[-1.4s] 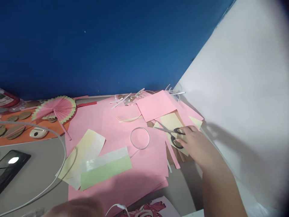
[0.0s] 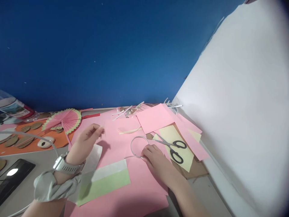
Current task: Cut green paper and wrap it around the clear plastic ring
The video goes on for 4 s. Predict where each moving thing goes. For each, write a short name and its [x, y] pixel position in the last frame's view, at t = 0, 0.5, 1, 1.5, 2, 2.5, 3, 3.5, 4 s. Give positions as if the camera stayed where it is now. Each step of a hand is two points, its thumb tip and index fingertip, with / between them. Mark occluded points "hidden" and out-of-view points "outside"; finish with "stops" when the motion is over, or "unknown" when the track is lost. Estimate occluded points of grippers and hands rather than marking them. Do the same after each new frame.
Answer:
left hand: [103, 127]/[102, 135] [101, 119]/[100, 125] [100, 120]/[104, 123] [103, 123]/[100, 136] [99, 120]/[100, 125] [99, 121]/[100, 125] [100, 122]/[101, 123] [95, 120]/[93, 130] [99, 123]/[112, 125]

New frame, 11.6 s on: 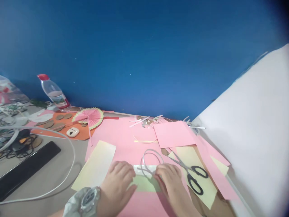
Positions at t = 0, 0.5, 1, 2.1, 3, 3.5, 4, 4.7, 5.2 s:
clear plastic ring: [153, 162] [148, 163] [149, 161] [151, 161] [152, 161] [152, 162] [157, 159] [161, 165] [162, 164]
green paper strip with white edge: [142, 180] [140, 176] [141, 177] [155, 172] [155, 169] [156, 168] [156, 168] [156, 174] [158, 174]
left hand: [135, 183]/[136, 178] [133, 172]/[131, 177] [134, 172]/[132, 179] [129, 208]/[139, 182] [139, 176]/[140, 174] [139, 176]/[139, 180] [139, 177]/[141, 181] [135, 168]/[136, 168] [136, 210]/[142, 179]
right hand: [157, 175]/[158, 178] [150, 173]/[152, 177] [151, 173]/[148, 166] [148, 174]/[146, 180] [148, 174]/[146, 180] [149, 173]/[146, 179] [152, 172]/[145, 170] [147, 170]/[147, 177] [151, 171]/[151, 179]

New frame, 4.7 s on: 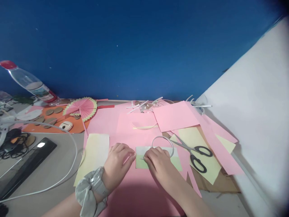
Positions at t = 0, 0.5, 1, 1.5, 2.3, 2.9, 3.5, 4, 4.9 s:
left hand: [134, 155]/[135, 155] [138, 192]/[143, 164] [143, 205]/[145, 167] [140, 204]/[142, 167] [138, 202]/[140, 168] [139, 207]/[140, 167] [139, 208]/[140, 165] [139, 205]/[140, 166] [139, 202]/[141, 167]
right hand: [147, 156]/[147, 162] [151, 157]/[151, 164] [145, 160]/[145, 166] stops

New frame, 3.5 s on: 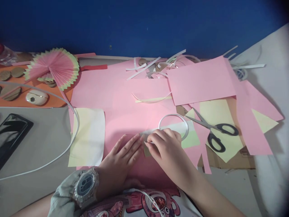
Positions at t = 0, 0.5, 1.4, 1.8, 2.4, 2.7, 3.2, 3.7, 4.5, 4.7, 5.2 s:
clear plastic ring: [173, 128] [173, 128] [173, 129] [173, 129] [172, 129] [173, 128] [174, 130] [175, 131] [175, 132] [175, 132] [184, 133]
left hand: [144, 187]/[144, 145] [143, 184]/[144, 146] [143, 181]/[146, 147] [144, 187]/[146, 147] [151, 192]/[148, 144] [150, 183]/[146, 143] [152, 184]/[146, 142] [152, 186]/[146, 142] [152, 187]/[146, 142] [152, 186]/[146, 143] [152, 184]/[145, 142]
right hand: [149, 141]/[150, 145] [149, 141]/[150, 145] [149, 141]/[150, 145] [149, 141]/[150, 146] [151, 142]/[150, 146] [150, 142]/[151, 147] [149, 143]/[151, 147] [154, 150]/[157, 129] [162, 156]/[156, 141] [164, 155]/[155, 142] [180, 145]/[178, 144]

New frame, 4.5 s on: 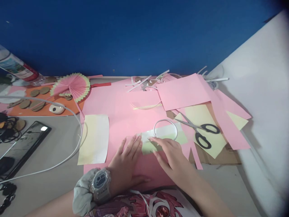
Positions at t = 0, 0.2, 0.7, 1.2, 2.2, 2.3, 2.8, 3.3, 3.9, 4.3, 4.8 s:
clear plastic ring: [165, 131] [165, 131] [173, 132] [172, 129] [171, 127] [171, 127] [171, 127] [170, 127] [170, 127] [171, 127] [173, 128]
left hand: [150, 181]/[143, 142] [150, 180]/[143, 142] [149, 179]/[142, 142] [149, 177]/[143, 142] [147, 174]/[143, 143] [147, 173]/[143, 143] [146, 171]/[144, 143] [148, 169]/[147, 143] stops
right hand: [156, 151]/[151, 139] [159, 152]/[150, 140] [171, 142]/[171, 142] [177, 139]/[179, 134] [152, 139]/[156, 142] [152, 139]/[156, 141] [152, 139]/[156, 142] [152, 139]/[155, 142] [152, 139]/[155, 142] [152, 139]/[156, 143] [154, 139]/[155, 139]

